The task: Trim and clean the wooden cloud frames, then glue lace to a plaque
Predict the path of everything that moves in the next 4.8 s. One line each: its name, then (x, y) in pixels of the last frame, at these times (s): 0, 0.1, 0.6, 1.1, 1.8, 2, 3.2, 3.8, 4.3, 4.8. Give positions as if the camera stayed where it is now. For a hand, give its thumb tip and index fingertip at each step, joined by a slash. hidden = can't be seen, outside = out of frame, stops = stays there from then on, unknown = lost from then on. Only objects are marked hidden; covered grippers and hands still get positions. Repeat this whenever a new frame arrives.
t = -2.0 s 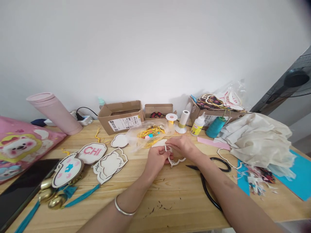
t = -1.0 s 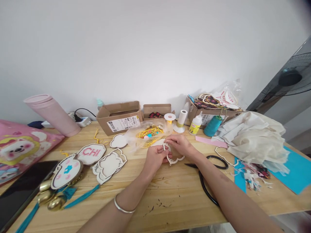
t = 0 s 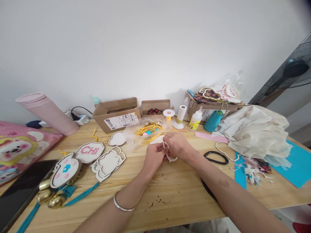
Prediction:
wooden cloud frame: (172, 152) (172, 152) (174, 149) (175, 146) (177, 151) (175, 153) (175, 154) (175, 152) (176, 154) (177, 151)
left hand: (171, 148)/(172, 148) (172, 148)/(172, 148) (170, 147)/(170, 146) (171, 146)/(170, 141) (174, 147)/(173, 143) (172, 145)/(173, 146) (170, 145)/(173, 150) (172, 145)/(174, 149) (172, 146)/(173, 152) (172, 144)/(174, 149)
right hand: (169, 149)/(166, 143) (168, 148)/(166, 143) (171, 132)/(170, 135) (247, 152)/(252, 159) (171, 139)/(169, 141) (171, 141)/(168, 143) (171, 141)/(169, 144) (175, 135)/(174, 139) (172, 141)/(171, 145) (185, 129)/(183, 132)

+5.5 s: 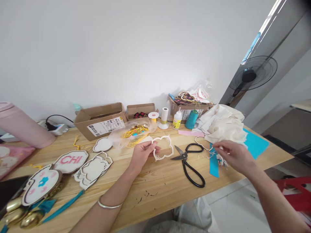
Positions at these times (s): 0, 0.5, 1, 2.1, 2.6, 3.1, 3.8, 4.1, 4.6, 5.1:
wooden cloud frame: (163, 148) (161, 138) (160, 144) (157, 149) (157, 153) (155, 152) (155, 151) stops
left hand: (158, 143)/(159, 144) (156, 145)/(154, 135) (152, 142)/(151, 132) (155, 141)/(156, 149) (155, 144)/(157, 152) (153, 144)/(154, 153) (153, 145)/(154, 153) (154, 144)/(156, 152) (154, 145)/(156, 153) (152, 141)/(155, 148)
right hand: (212, 145)/(209, 147) (170, 140)/(168, 143) (178, 135)/(173, 130) (154, 137)/(152, 139) (157, 141)/(156, 146) (157, 140)/(154, 145) (156, 139)/(153, 143) (158, 139)/(155, 145) (158, 140)/(155, 144) (157, 138)/(152, 141)

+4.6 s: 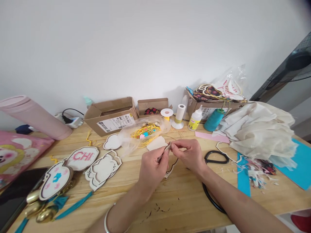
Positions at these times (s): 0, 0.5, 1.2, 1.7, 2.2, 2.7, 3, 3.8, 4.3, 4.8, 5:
wooden cloud frame: (170, 160) (169, 157) (169, 154) (165, 155) (165, 157) (168, 154) (166, 153) (167, 155) (166, 154) (164, 150) (165, 148)
left hand: (168, 152)/(169, 161) (166, 147)/(169, 154) (169, 150)/(172, 158) (162, 143)/(167, 154) (160, 141)/(161, 146) (164, 145)/(167, 151) (164, 144)/(167, 149) (166, 146)/(168, 154) (162, 145)/(165, 155) (162, 144)/(166, 152) (164, 146)/(167, 153)
right hand: (172, 145)/(168, 150) (171, 143)/(165, 145) (174, 142)/(169, 145) (177, 142)/(172, 143) (232, 145)/(238, 154) (223, 149)/(217, 145) (166, 140)/(160, 142) (170, 145)/(165, 143) (173, 144)/(165, 140) (167, 141)/(164, 139) (167, 142)/(164, 141)

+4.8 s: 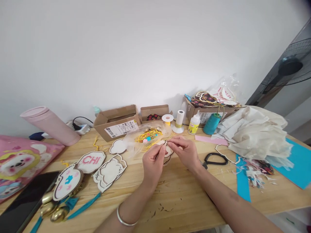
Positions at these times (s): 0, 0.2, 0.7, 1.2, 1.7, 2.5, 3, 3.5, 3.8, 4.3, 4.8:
wooden cloud frame: (166, 152) (167, 150) (167, 148) (168, 147) (170, 149) (167, 153) (167, 153) (167, 148) (171, 145) stops
left hand: (165, 147)/(168, 154) (166, 148)/(169, 154) (167, 148)/(171, 143) (167, 148)/(171, 143) (169, 150)/(174, 148) (166, 147)/(170, 154) (165, 147)/(168, 156) (165, 147)/(168, 144) (168, 149)/(172, 145) (168, 150)/(172, 147) (168, 151)/(173, 148)
right hand: (169, 144)/(166, 142) (168, 144)/(166, 144) (171, 144)/(165, 142) (170, 145)/(168, 147) (176, 147)/(172, 153) (172, 145)/(167, 148) (170, 145)/(166, 148) (169, 143)/(167, 145) (171, 145)/(170, 148) (172, 146)/(171, 151) (174, 146)/(168, 146)

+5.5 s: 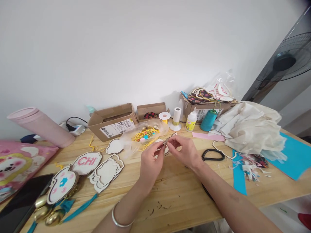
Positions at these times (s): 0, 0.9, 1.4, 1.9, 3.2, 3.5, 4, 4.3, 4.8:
wooden cloud frame: (169, 144) (171, 147) (173, 150) (176, 155) (169, 161) (171, 161) (169, 160) (170, 158) (171, 156)
left hand: (165, 147)/(166, 142) (167, 148)/(168, 143) (164, 146)/(163, 144) (168, 148)/(166, 142) (163, 149)/(168, 153) (166, 149)/(170, 151) (164, 151)/(168, 154) (163, 151)/(170, 149) (166, 148)/(170, 147)
right hand: (170, 143)/(167, 145) (175, 145)/(175, 152) (229, 145)/(238, 155) (217, 149)/(211, 146) (168, 149)/(163, 152) (169, 147)/(165, 150) (167, 150)/(163, 152) (169, 147)/(165, 150) (170, 147)/(165, 148)

